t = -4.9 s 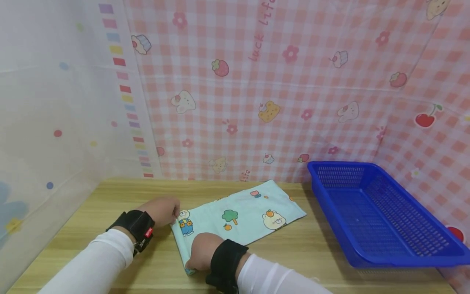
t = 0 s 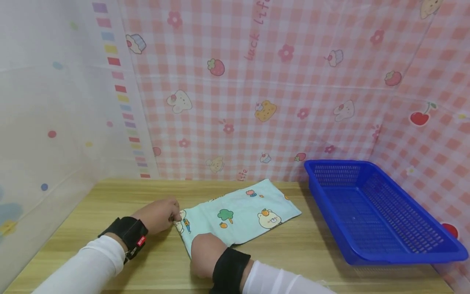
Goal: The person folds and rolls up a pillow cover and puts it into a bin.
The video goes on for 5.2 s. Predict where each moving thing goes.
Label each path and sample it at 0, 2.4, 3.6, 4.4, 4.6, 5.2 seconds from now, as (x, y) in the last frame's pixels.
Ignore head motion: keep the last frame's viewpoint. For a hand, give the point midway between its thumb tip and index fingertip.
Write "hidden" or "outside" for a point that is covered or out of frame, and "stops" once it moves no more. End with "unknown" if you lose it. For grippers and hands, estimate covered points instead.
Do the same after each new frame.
left hand: (179, 219) (186, 216) (188, 211) (190, 215) stops

